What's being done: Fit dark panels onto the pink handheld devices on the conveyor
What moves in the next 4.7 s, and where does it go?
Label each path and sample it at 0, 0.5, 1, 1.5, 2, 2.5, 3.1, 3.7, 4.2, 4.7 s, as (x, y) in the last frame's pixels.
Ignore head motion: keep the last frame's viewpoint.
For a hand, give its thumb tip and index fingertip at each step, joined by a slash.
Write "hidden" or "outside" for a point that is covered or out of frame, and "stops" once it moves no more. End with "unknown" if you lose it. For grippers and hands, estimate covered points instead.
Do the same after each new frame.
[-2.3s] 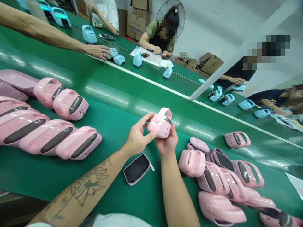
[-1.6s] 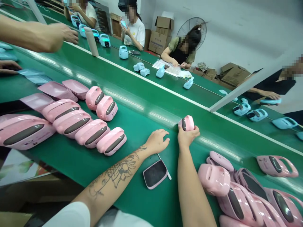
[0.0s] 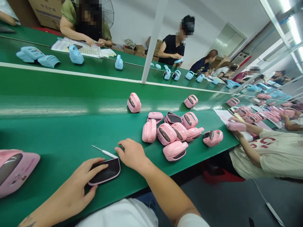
pink handheld device: (175, 151) (175, 151) (158, 167) (97, 128) (93, 127) (95, 128) (92, 132) stops
dark panel with pink rim: (104, 172) (113, 168) stops
left hand: (96, 181)/(108, 166) (99, 183)/(115, 165) (99, 166)/(120, 142) (81, 124)/(98, 120) (79, 122)/(92, 119) (80, 124)/(96, 121) (84, 128)/(94, 122) (82, 128)/(91, 121) (85, 127)/(93, 122) (85, 124)/(94, 123)
right hand: (117, 148)/(117, 146) (182, 153)/(172, 143) (147, 146)/(143, 145) (86, 136)/(83, 119) (85, 141)/(90, 123) (86, 135)/(97, 118) (93, 146)/(89, 114) (89, 152)/(86, 115) (89, 151)/(88, 116) (98, 143)/(84, 118)

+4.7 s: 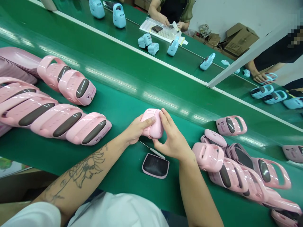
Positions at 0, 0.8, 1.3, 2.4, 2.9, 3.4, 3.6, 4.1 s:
pink handheld device: (152, 124) (152, 124) (150, 124) (195, 132) (187, 132) (160, 130) (182, 141) (182, 141)
dark panel with pink rim: hidden hidden hidden (172, 119) (179, 116) (178, 118) (172, 119) (172, 123)
left hand: (157, 117)/(158, 115) (156, 116)/(158, 119) (154, 113)/(159, 118) (164, 110)/(167, 115) (158, 113)/(160, 115) (139, 119)/(138, 110) (160, 134)/(164, 120) (166, 137)/(173, 131)
right hand: (156, 138)/(159, 111) (157, 139)/(160, 112) (150, 138)/(158, 114) (170, 124)/(169, 108) (186, 118)/(183, 111) (188, 117)/(183, 112) (185, 118)/(178, 112) (192, 116)/(176, 112)

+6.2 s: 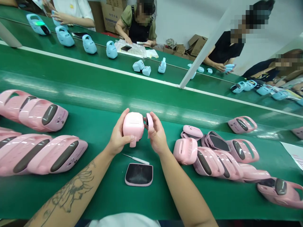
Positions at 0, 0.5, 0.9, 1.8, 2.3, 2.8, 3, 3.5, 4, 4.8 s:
pink handheld device: (133, 127) (128, 126) (130, 126) (116, 127) (116, 125) (118, 127) (121, 130) (122, 132) (122, 132) (116, 131)
dark panel with pink rim: (149, 122) (143, 127) (144, 128) hidden hidden hidden hidden hidden hidden hidden
left hand: (135, 137)/(129, 110) (135, 142)/(129, 112) (134, 141)/(131, 112) (138, 133)/(131, 115) (140, 138)/(131, 115) (139, 135)/(131, 115) (132, 128)/(133, 116) (137, 133)/(134, 117) stops
right hand: (150, 127)/(150, 113) (140, 141)/(145, 115) (138, 143)/(144, 115) (127, 151)/(141, 117) (128, 148)/(140, 117) (129, 147)/(140, 117) (131, 148)/(139, 116) (132, 147)/(139, 117) (132, 149)/(139, 117) (130, 149)/(138, 118)

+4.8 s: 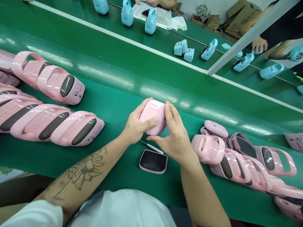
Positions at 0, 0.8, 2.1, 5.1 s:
pink handheld device: (153, 117) (152, 116) (158, 113) (162, 118)
left hand: (158, 119)/(153, 100) (164, 124)/(152, 99) (156, 119)/(151, 97) (128, 83)/(155, 101)
right hand: (147, 136)/(166, 102) (149, 132)/(166, 102) (162, 120)/(163, 107) (210, 117)/(175, 103)

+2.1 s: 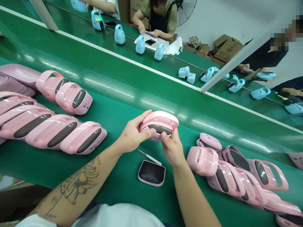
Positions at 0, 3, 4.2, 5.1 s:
pink handheld device: (159, 125) (163, 130) (161, 142) (162, 143)
left hand: (157, 131)/(153, 111) (137, 101)/(157, 115) (162, 154)/(165, 137) (162, 158)/(163, 138)
right hand: (163, 131)/(163, 120) (201, 130)/(173, 118) (158, 152)/(161, 130) (161, 156)/(155, 139)

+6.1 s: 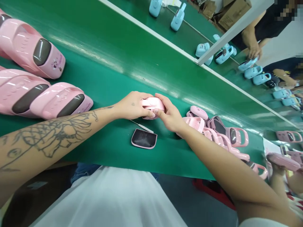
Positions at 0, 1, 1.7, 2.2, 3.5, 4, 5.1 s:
pink handheld device: (153, 107) (153, 106) (158, 99) (152, 99) (147, 102) (145, 103) (150, 106)
left hand: (156, 115)/(156, 106) (155, 116)/(156, 98) (154, 107)/(152, 82) (153, 114)/(146, 87) (149, 110)/(148, 90) (146, 111)/(146, 94) (152, 81)/(149, 99)
right hand: (152, 110)/(153, 95) (154, 111)/(157, 95) (171, 99)/(173, 91) (165, 106)/(173, 94) (144, 108)/(146, 92) (144, 108)/(144, 95) (146, 115)/(145, 96)

